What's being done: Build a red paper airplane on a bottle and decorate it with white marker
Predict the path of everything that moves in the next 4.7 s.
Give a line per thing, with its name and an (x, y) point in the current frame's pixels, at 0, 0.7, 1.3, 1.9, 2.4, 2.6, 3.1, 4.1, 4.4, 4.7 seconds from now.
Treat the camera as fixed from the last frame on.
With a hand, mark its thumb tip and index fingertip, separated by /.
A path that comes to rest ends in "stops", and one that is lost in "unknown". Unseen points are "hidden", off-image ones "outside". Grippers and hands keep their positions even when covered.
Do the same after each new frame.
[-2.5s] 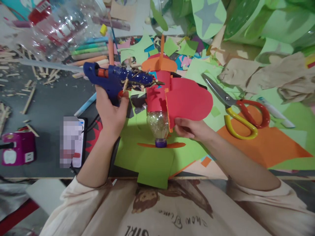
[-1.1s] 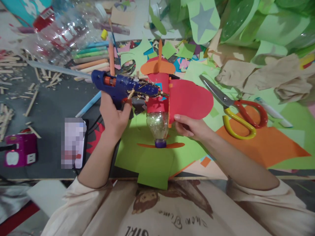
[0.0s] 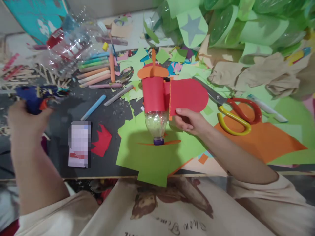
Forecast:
blue hot glue gun: (37, 96) (54, 110) stops
red paper wing: (188, 96) (175, 103) (95, 92) (114, 96) (122, 100) (126, 101) (129, 101) stops
bottle airplane with red body and orange tail: (154, 99) (154, 99) (154, 99) (152, 99) (160, 101) stops
left hand: (58, 108)/(46, 110) (135, 101)/(137, 96) (101, 92)/(96, 93) (117, 94)/(115, 97) unknown
right hand: (171, 108)/(187, 128) (167, 127)/(195, 141) (177, 120)/(176, 123) (164, 98)/(174, 112) (174, 104)/(177, 112) (173, 104)/(175, 113) (172, 104)/(174, 115) (171, 104)/(174, 118) stops

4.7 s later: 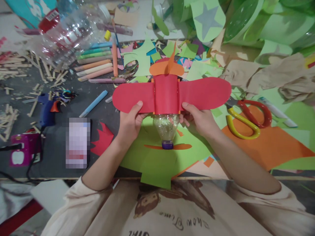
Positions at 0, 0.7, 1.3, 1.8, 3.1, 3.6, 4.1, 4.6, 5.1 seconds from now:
red paper wing: (134, 98) (132, 97) (131, 96) (131, 96) (126, 104) (126, 103) (127, 103) (139, 68) (141, 67)
bottle airplane with red body and orange tail: (166, 98) (166, 98) (166, 98) (165, 99) (161, 104) (161, 104) (161, 104) (172, 78) (167, 59)
left hand: (143, 101)/(136, 90) (141, 104)/(138, 102) (152, 108)/(148, 115) (152, 108)/(148, 115) (149, 108)/(140, 121) (150, 108)/(143, 125) (152, 108)/(143, 124) (145, 104)/(138, 90) (158, 115)/(161, 106)
right hand: (178, 103)/(181, 120) (179, 103)/(181, 119) (178, 105)/(181, 119) (176, 107)/(179, 120) (171, 113)/(178, 125) (172, 112)/(178, 124) (171, 113)/(176, 122) (197, 84)/(182, 100) (188, 92)/(184, 84)

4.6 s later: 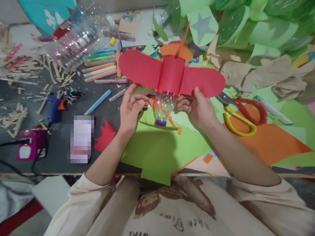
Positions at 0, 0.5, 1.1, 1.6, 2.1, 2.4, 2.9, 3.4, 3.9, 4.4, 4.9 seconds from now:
red paper wing: (140, 69) (143, 69) (127, 66) (124, 74) stops
bottle airplane with red body and orange tail: (171, 79) (166, 60) (155, 62) (148, 62) stops
orange paper sheet: (263, 143) (263, 143) (263, 143) (261, 142) (257, 152) (196, 136) (169, 124) (164, 145) (172, 142) (170, 144) (170, 144)
left hand: (146, 100)/(140, 89) (158, 113)/(161, 104) (155, 112)/(166, 112) (159, 116)/(169, 112) (160, 117)/(169, 111) (173, 140)/(178, 119) (152, 108)/(152, 94) (164, 123)/(166, 106) (150, 124)/(156, 114) (168, 149)/(172, 135) (166, 143)/(169, 127)
right hand: (194, 83)/(180, 99) (186, 90)/(182, 84) (198, 114)/(193, 103) (221, 150)/(221, 140) (249, 153)/(249, 152) (184, 139)/(184, 146) (184, 120)/(187, 100) (176, 127)/(175, 122) (191, 119)/(182, 120) (178, 126)/(169, 123) (184, 129)/(170, 126)

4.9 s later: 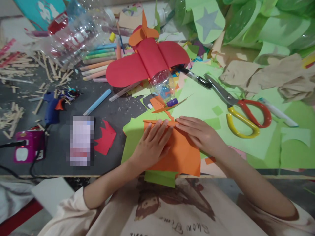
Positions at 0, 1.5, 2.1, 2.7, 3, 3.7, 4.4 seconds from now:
right hand: (186, 130)/(172, 127) (186, 131)/(174, 129) (186, 131)/(175, 131) (176, 131)/(169, 125) (174, 133)/(169, 124) (174, 133)/(168, 124) (174, 133)/(167, 123)

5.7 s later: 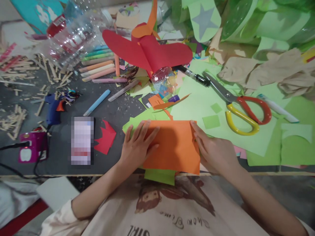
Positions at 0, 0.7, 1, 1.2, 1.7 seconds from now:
orange paper sheet: (172, 146) (171, 146) (172, 146) (171, 146) (195, 104)
left hand: (155, 142)/(157, 128) (151, 142)/(156, 128) (152, 142)/(156, 128) (154, 137)/(154, 122) (158, 108)/(151, 117)
right hand: (198, 138)/(193, 123) (205, 128)/(202, 122) (190, 127)/(186, 120) (194, 123)/(186, 124) (261, 101)/(282, 65)

